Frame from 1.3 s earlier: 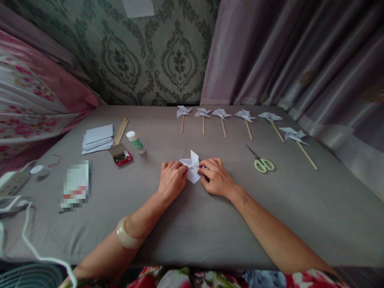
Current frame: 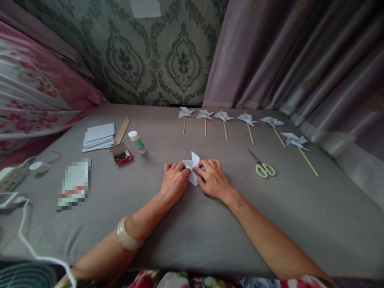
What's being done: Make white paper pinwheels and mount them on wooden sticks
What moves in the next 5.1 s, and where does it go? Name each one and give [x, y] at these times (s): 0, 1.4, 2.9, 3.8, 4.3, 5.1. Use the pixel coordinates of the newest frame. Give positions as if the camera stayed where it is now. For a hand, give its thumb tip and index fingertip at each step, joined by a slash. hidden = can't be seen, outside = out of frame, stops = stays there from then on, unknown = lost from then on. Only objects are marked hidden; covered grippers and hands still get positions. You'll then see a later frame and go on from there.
right hand: [198, 176]/[192, 171] [199, 173]/[193, 170] [199, 182]/[196, 177] [196, 178]/[195, 180] [198, 172]/[197, 175] [197, 168]/[197, 170]

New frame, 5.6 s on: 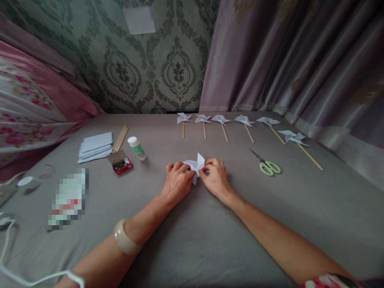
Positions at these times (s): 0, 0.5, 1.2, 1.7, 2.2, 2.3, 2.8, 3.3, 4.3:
left hand: [192, 176]/[196, 176] [192, 176]/[198, 175] [192, 176]/[199, 177] [192, 177]/[199, 177] [192, 176]/[198, 178] [193, 176]/[198, 178] [193, 177]/[199, 177] [192, 178]/[198, 179] [175, 166]/[182, 165]
right hand: [202, 170]/[201, 174] [201, 169]/[201, 174] [201, 171]/[201, 174] [201, 171]/[201, 174] [204, 169]/[202, 171] [207, 168]/[203, 168] [203, 174]/[196, 173] [201, 174]/[195, 177] [209, 168]/[199, 167]

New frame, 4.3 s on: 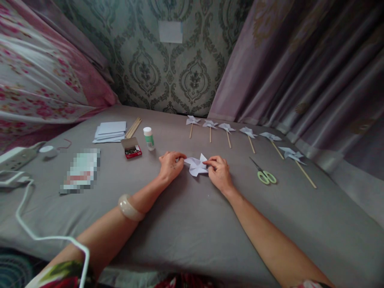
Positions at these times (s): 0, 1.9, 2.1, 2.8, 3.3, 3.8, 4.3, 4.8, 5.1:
right hand: [211, 167]/[201, 165] [200, 169]/[197, 171] [200, 169]/[198, 170] [200, 169]/[198, 168] [199, 169]/[198, 168] [200, 169]/[198, 167] [203, 164]/[202, 167] [196, 170]/[194, 168] [194, 172]/[193, 172]

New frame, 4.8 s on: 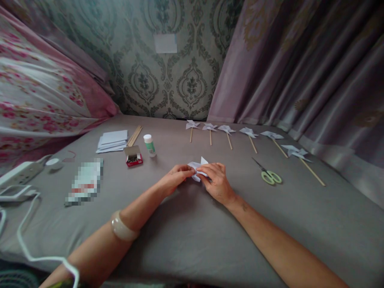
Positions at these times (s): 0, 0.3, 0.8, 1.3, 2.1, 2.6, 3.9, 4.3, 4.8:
white paper pinwheel: [199, 169] [198, 168] [198, 170] [201, 169] [201, 165] [203, 161] stops
left hand: [198, 174]/[195, 176] [199, 175]/[195, 178] [198, 172]/[196, 175] [192, 165]/[192, 160] [200, 164]/[197, 163] [202, 159]/[198, 157] [205, 163]/[204, 161] stops
right hand: [198, 174]/[196, 172] [196, 177]/[195, 176] [200, 172]/[201, 175] [209, 164]/[208, 164] stops

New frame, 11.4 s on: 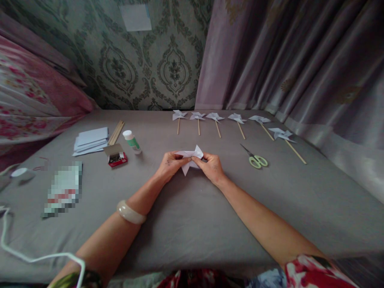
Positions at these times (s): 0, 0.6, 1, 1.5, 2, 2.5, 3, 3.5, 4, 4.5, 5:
white paper pinwheel: [191, 158] [190, 159] [190, 155] [183, 150] [174, 147] [175, 146] [181, 148] [186, 151] [182, 153] [190, 150] [190, 150]
small metal thumbtack: hidden hidden hidden [184, 150] [175, 147] [175, 146] [181, 148] [185, 151] hidden hidden hidden
left hand: [194, 159]/[193, 157] [193, 159]/[191, 157] [191, 156]/[190, 156] [184, 150]/[183, 152] [176, 145]/[173, 147] [173, 145]/[172, 146] [173, 143]/[175, 149] [168, 153]/[169, 160] [106, 124]/[111, 130] [85, 118]/[89, 126] [112, 135]/[112, 135]
right hand: [192, 158]/[192, 160] [192, 157]/[192, 160] [192, 155]/[190, 157] [185, 151]/[186, 152] [174, 150]/[177, 149] [175, 146]/[177, 146] [182, 147]/[184, 150] [186, 152]/[187, 150] [190, 153]/[185, 152] [189, 150]/[192, 150] [188, 150]/[191, 149]

